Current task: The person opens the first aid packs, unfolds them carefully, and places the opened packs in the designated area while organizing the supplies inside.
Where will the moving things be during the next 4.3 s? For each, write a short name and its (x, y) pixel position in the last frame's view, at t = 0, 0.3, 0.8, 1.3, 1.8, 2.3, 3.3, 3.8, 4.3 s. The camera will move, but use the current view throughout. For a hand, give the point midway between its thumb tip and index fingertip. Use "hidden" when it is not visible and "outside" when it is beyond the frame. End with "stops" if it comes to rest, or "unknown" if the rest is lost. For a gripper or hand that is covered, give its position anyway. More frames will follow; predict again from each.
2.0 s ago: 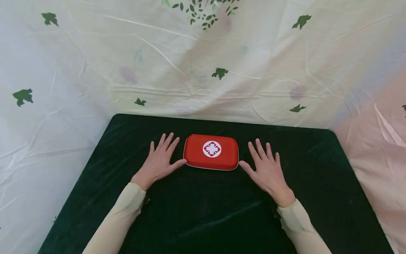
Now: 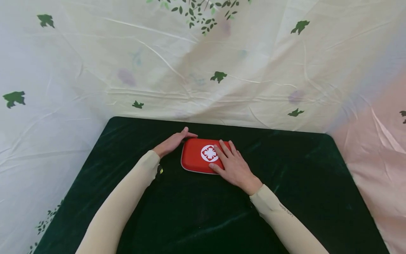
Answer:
left hand: (194, 132) (191, 131) (189, 138) (186, 139) (185, 139) (182, 141) (179, 148) (178, 152) (178, 154)

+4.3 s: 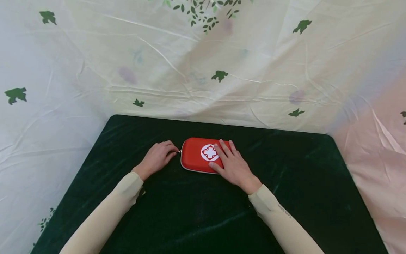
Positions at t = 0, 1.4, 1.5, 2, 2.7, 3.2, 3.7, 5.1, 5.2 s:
red zippered first aid case: (209, 155) (209, 155) (208, 156) (209, 156) (209, 156) (209, 157) (209, 157) (216, 158) (217, 159)
left hand: (178, 153) (176, 159) (176, 161) (176, 164) (179, 171) (183, 176) (185, 175) (189, 154) (191, 152)

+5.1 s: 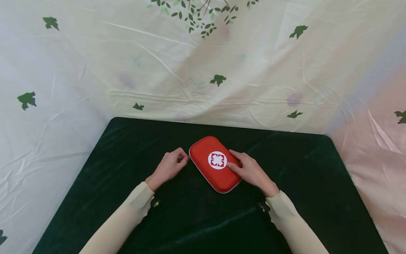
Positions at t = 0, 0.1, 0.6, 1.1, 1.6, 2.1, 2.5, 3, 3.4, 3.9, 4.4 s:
left hand: (189, 159) (190, 157) (196, 152) (203, 150) (203, 150) (202, 149) (201, 150) (200, 153) (199, 157) (199, 162) (199, 164)
right hand: (229, 159) (230, 160) (234, 167) (235, 172) (232, 170) (221, 165) stops

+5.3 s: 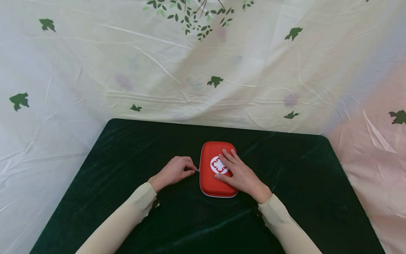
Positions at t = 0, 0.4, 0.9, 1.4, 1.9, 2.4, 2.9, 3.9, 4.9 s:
left hand: (196, 172) (196, 176) (196, 184) (197, 195) (199, 202) (198, 198) (198, 197) (190, 165) (198, 152)

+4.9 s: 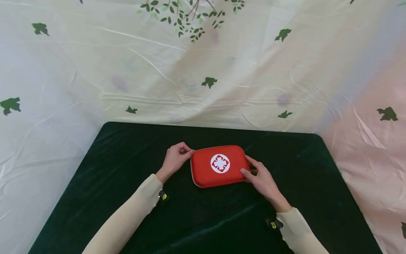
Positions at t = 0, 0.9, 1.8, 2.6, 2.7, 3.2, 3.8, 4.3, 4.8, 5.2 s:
left hand: (193, 152) (196, 151) (194, 153) (191, 155) (191, 155) (189, 156) (186, 160) (186, 164) (186, 170) (186, 175)
right hand: (244, 163) (242, 165) (213, 169) unknown

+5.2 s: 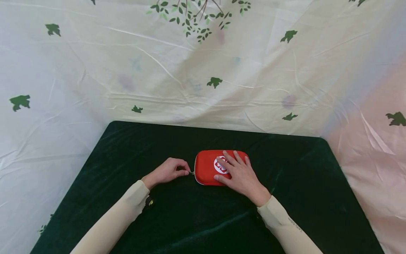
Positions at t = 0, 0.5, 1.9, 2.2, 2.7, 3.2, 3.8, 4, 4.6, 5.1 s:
left hand: (190, 173) (189, 177) (197, 189) (198, 190) (198, 190) (197, 180) (207, 153) (208, 153) (202, 155) (196, 160)

